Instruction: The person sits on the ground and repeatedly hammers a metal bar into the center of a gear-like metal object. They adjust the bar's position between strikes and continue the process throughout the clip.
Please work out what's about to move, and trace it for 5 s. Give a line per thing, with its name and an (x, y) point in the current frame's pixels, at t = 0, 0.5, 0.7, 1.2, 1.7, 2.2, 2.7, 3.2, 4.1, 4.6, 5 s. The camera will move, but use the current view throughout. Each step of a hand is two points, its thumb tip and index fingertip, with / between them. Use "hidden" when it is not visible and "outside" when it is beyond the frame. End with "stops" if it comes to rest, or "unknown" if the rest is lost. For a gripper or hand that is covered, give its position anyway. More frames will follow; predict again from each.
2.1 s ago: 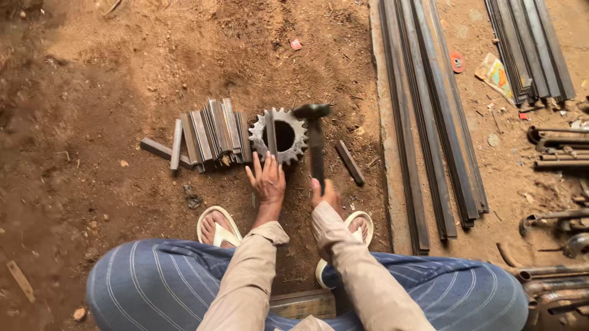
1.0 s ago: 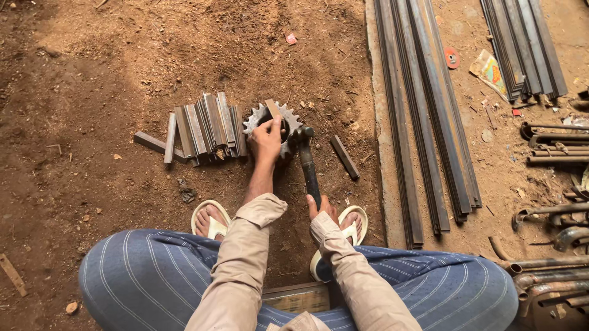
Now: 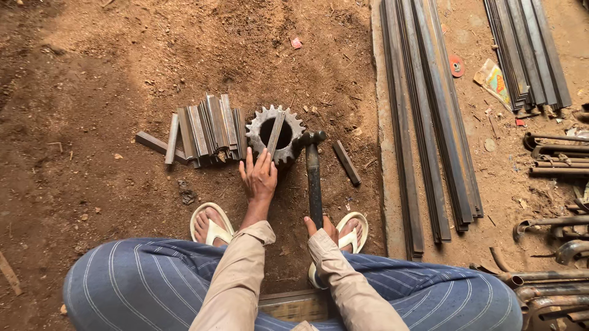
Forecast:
ball-peen hammer: (313, 172) (353, 170) (300, 157) (302, 169) (301, 170) (301, 172) (294, 157) (286, 169) (274, 178) (288, 184) (298, 181)
short metal angle bar: (275, 134) (278, 135) (273, 133) (270, 121) (273, 117) (269, 120) (343, 111) (352, 164) (335, 159) (346, 165) (346, 165)
left hand: (274, 162)/(270, 152) (277, 159)/(274, 152) (276, 158)/(273, 152) (269, 129)/(273, 131) (273, 113)/(279, 119) (268, 138)/(266, 130) (342, 140)/(336, 127) (358, 179)/(352, 173) (352, 176)/(346, 181) (313, 108)/(311, 103) (220, 132)/(208, 138)
right hand: (307, 216)/(315, 222) (309, 201)/(315, 204) (301, 208)/(313, 205) (302, 217)/(316, 214) (300, 217)/(312, 215) (298, 218)/(310, 215) (296, 222)/(307, 218) (291, 229)/(300, 221) (299, 232)/(306, 215) (289, 230)/(299, 206) (312, 232)/(320, 205)

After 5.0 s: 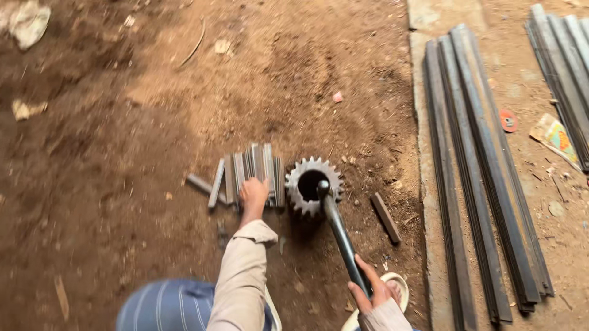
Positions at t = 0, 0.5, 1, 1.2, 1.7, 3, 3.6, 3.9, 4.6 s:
ball-peen hammer: (339, 232) (342, 220) (338, 220) (336, 224) (333, 227) (340, 204) (325, 223) (360, 210) (363, 213)
short metal angle bar: hidden hidden hidden (266, 193) (301, 213) (309, 223) stops
left hand: (267, 179)/(256, 184) (260, 171)/(261, 183) (255, 178)/(242, 182) (265, 206)/(257, 208) (304, 235)/(298, 224) (314, 235)/(301, 233) (316, 231)/(304, 236) stops
right hand: (351, 287)/(360, 258) (351, 263)/(355, 237) (336, 260)/(350, 249) (333, 267)/(346, 254) (329, 269)/(338, 260) (349, 270)/(352, 264) (338, 270)/(342, 277) (356, 281)/(352, 277) (350, 278)/(353, 276)

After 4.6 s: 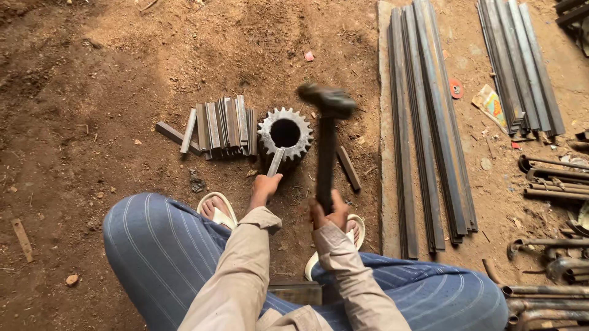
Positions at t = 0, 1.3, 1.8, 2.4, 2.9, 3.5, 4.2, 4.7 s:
ball-peen hammer: (326, 143) (302, 168) (309, 173) (322, 166) (297, 167) (376, 143) (368, 135) (312, 170)
short metal angle bar: (274, 165) (280, 166) (280, 112) (277, 160) (279, 166) (280, 169) (281, 169) (279, 158)
left hand: (280, 174)/(269, 180) (278, 180)/(267, 180) (285, 131)/(280, 134) (284, 168)/(277, 171) (285, 179)/(276, 182) (287, 180)/(276, 180) (285, 180)/(277, 181) (285, 173)/(273, 166)
right hand: (312, 199)/(314, 200) (301, 209)/(311, 214) (305, 213)/(314, 218) (315, 209)/(319, 214) (299, 211)/(308, 211) (336, 200)/(332, 198) (318, 195)/(325, 193) (310, 211)/(319, 212)

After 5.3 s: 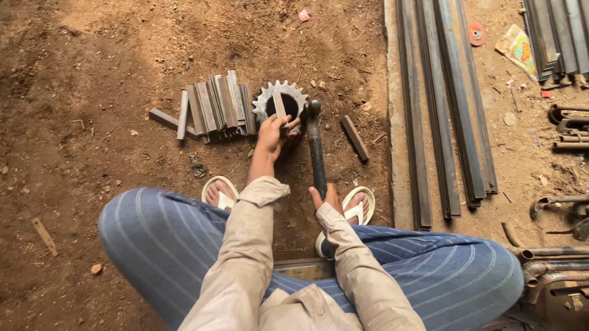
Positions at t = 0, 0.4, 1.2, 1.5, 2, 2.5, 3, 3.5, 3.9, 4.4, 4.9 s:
ball-peen hammer: (316, 146) (315, 148) (316, 150) (317, 147) (320, 128) (397, 58) (330, 114) (316, 138) (319, 136) stops
short metal angle bar: (281, 111) (286, 112) (279, 105) (281, 104) (282, 105) (283, 112) (282, 108) (290, 99) (287, 101) (280, 53) (284, 108)
left hand: (283, 118)/(286, 114) (283, 108)/(289, 110) (286, 126)/(278, 112) (288, 135)/(281, 122) (288, 137)/(282, 124) (286, 140)/(280, 127) (284, 136)/(280, 124) (292, 105)/(290, 106) (290, 108)/(292, 108) (267, 71)/(278, 67) (292, 115)/(291, 119)
right hand: (312, 188)/(322, 191) (310, 189)/(320, 194) (312, 191)/(322, 194) (314, 189)/(321, 196) (306, 179)/(317, 181) (331, 141)/(335, 139) (322, 166)/(330, 171) (314, 179)/(325, 181) (315, 178)/(319, 185) stops

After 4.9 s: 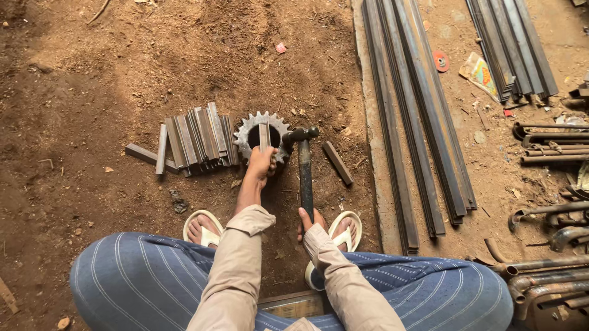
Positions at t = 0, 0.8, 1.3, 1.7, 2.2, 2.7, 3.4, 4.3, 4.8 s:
left hand: (274, 147)/(273, 150) (260, 134)/(276, 142) (268, 149)/(268, 152) (261, 151)/(264, 154) (274, 152)/(265, 151) (268, 151)/(262, 152) (273, 151)/(264, 154) (265, 162)/(257, 161) (261, 160)/(261, 160)

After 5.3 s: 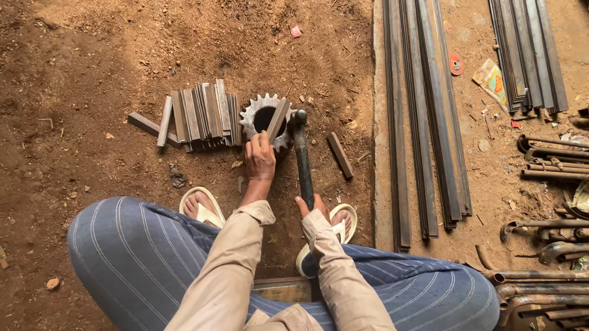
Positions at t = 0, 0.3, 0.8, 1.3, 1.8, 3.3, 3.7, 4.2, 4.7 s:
ball-peen hammer: (303, 155) (302, 155) (303, 153) (297, 129) (340, 83) (311, 148) (308, 154) stops
left hand: (272, 145)/(264, 134) (275, 143)/(264, 139) (271, 138)/(264, 141) (270, 140)/(266, 140) (269, 138)/(267, 141) (261, 140)/(259, 138) (278, 127)/(278, 124) (275, 125)/(274, 126) (268, 154)/(264, 146)
right hand: (298, 198)/(308, 201) (298, 198)/(308, 202) (298, 197)/(306, 201) (293, 187)/(303, 185) (304, 165)/(311, 165) (305, 191)/(316, 191) (301, 197)/(308, 200) stops

